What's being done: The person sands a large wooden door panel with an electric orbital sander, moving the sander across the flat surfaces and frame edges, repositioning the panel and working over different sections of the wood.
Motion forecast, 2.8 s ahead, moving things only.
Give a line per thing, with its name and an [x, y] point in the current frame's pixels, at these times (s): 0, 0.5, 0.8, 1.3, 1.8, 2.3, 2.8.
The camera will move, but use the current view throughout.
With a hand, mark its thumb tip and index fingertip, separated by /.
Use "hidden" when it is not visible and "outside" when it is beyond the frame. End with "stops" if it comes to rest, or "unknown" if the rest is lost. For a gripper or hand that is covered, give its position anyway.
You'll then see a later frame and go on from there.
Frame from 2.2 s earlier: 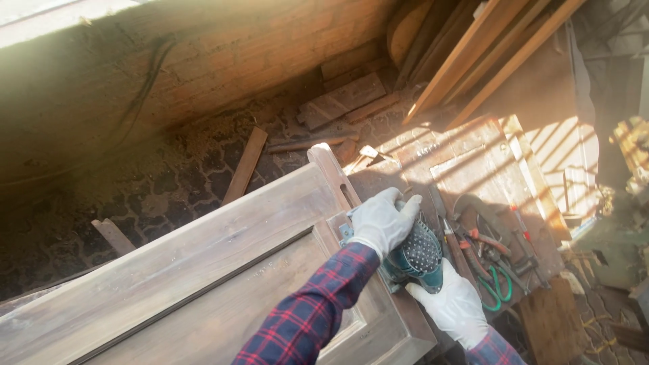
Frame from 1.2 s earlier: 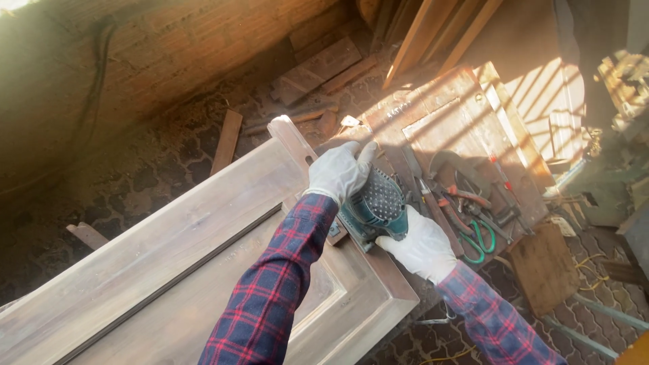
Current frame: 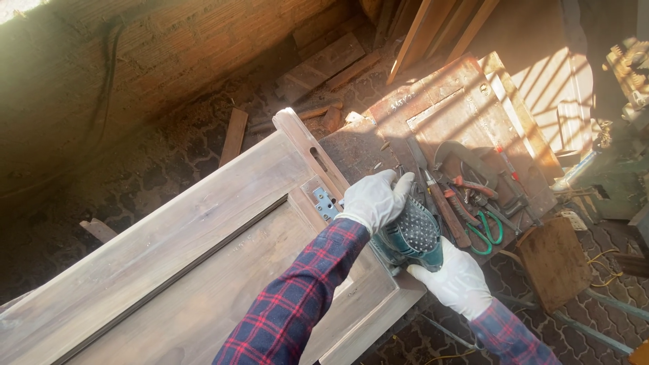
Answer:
teal electric orbital sander: [410, 233] [375, 191] [353, 180] [351, 175] [388, 220] [439, 297] [440, 304]
left hand: [410, 174]/[394, 186] [373, 129]/[360, 152] [349, 120]/[337, 145] [346, 114]/[338, 134] [385, 160]/[373, 175] [442, 238]/[424, 255] [435, 254]/[420, 265]
right hand: [411, 269]/[426, 246] [380, 228]/[396, 207] [361, 217]/[375, 198] [359, 211]/[371, 193] [393, 255]/[409, 239] [435, 326]/[450, 306] [444, 335]/[454, 312]

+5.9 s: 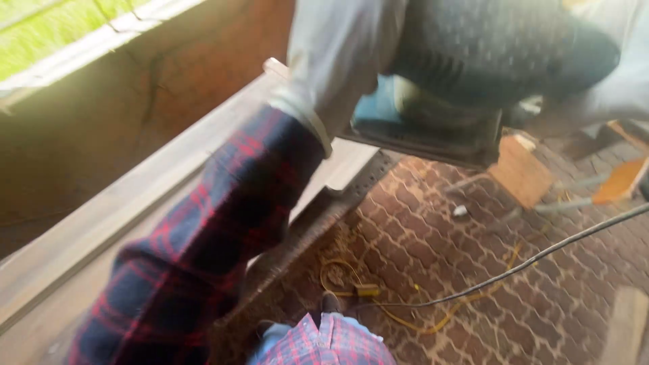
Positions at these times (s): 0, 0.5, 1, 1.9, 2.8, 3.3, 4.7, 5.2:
teal electric orbital sander: [467, 71] [100, 34] [199, 99] [240, 97] [252, 86] [244, 79] [246, 78] [227, 78]
left hand: [356, 23]/[352, 75] outside [149, 83]/[170, 111] [210, 92]/[226, 108] [218, 81]/[237, 94] [208, 73]/[228, 89] [209, 73]/[229, 88] [188, 70]/[214, 91]

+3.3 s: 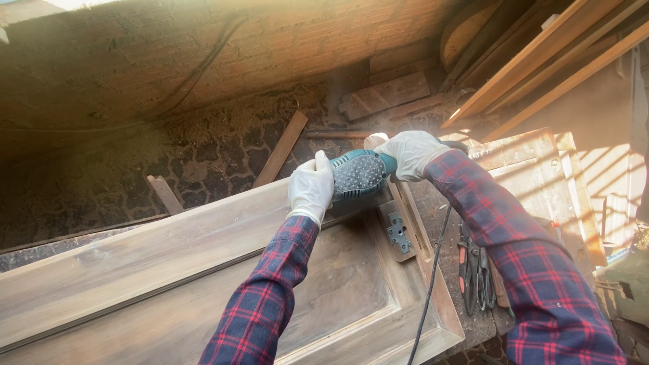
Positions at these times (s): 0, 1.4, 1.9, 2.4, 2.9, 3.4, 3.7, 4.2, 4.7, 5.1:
teal electric orbital sander: [358, 175] [359, 173] [340, 165] [351, 164] [362, 176] [363, 182] [359, 183] [332, 188] [254, 215] [207, 236]
left hand: [322, 150]/[331, 174] [322, 147]/[331, 167] [300, 137]/[313, 166] [310, 135]/[321, 167] [322, 148]/[331, 175] [324, 155]/[333, 180] [320, 155]/[329, 175] [291, 158]/[301, 186] [205, 183]/[225, 205] [158, 203]/[181, 236]
right hand: [396, 170]/[379, 161] [393, 175]/[374, 159] [377, 173]/[361, 154] [388, 165]/[368, 147] [402, 168]/[380, 157] [392, 184]/[374, 166] [390, 187]/[372, 172] [370, 197]/[354, 180] [297, 222]/[281, 203] [250, 243]/[216, 213]

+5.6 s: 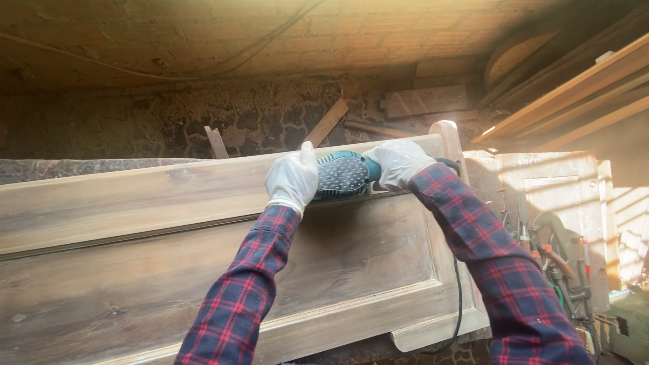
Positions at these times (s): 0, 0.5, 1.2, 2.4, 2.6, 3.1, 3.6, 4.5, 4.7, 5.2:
teal electric orbital sander: [342, 175] [407, 156] [428, 147] [236, 176] [181, 186] [106, 198] [184, 180] [375, 150] [399, 149] [434, 143]
left hand: [306, 142]/[310, 170] [374, 123]/[376, 150] [398, 111]/[398, 137] [192, 138]/[209, 168] [132, 146]/[152, 182] [45, 149]/[74, 192] [135, 136]/[156, 177] [354, 109]/[348, 141] [381, 108]/[373, 139] [423, 104]/[409, 132]
right hand: [379, 184]/[366, 172] [433, 166]/[425, 154] [444, 163]/[445, 144] [277, 191]/[259, 169] [222, 201]/[209, 180] [155, 198]/[141, 193] [222, 194]/[214, 177] [408, 165]/[393, 147] [428, 168]/[417, 147] [457, 159]/[453, 146]

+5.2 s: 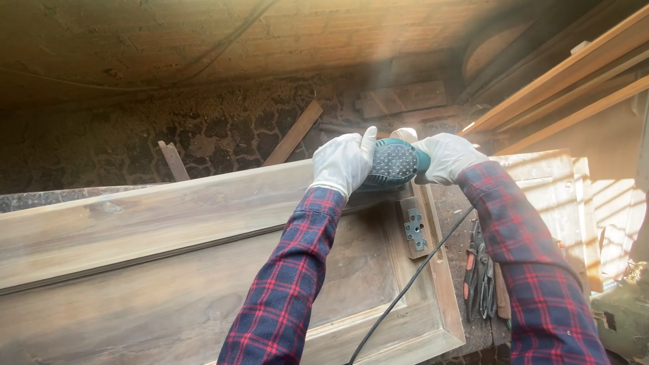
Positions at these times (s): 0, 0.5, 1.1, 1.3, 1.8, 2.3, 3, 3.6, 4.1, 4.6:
teal electric orbital sander: [391, 164] [396, 172] [374, 183] [357, 185] [374, 179] [394, 176] [347, 180] [265, 215] [162, 239] [73, 261]
left hand: [372, 128]/[364, 154] [373, 140]/[366, 166] [346, 153]/[349, 169] [328, 155]/[329, 175] [344, 150]/[344, 170] [368, 145]/[364, 169] [314, 150]/[318, 172] [223, 183]/[235, 201] [98, 206]/[132, 220] outside/[43, 241]
right hand: [418, 179]/[415, 164] [428, 183]/[414, 168] [406, 194]/[392, 176] [389, 197]/[380, 177] [404, 190]/[394, 171] [424, 181]/[409, 167] [384, 196]/[367, 172] [311, 229]/[301, 210] [211, 252]/[208, 229] [114, 279]/[104, 249]

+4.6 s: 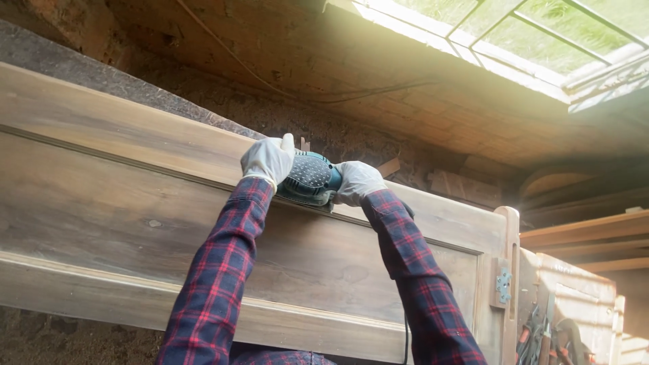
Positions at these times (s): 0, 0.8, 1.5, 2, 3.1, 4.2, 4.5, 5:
teal electric orbital sander: [308, 178] [337, 185] [431, 205] [481, 212] [519, 225] [471, 209] [423, 199] [330, 159]
left hand: [288, 135]/[287, 157] [319, 142]/[316, 160] [423, 167]/[411, 185] [478, 179]/[461, 197] [519, 195]/[500, 211] [468, 177]/[454, 195] [412, 163]/[405, 180] [305, 114]/[306, 139]
right hand: [334, 203]/[329, 181] [363, 208]/[359, 186] [451, 227]/[443, 208] [492, 233]/[489, 218] [526, 243]/[519, 226] [489, 228]/[479, 208] [444, 220]/[439, 202] [354, 182]/[351, 166]

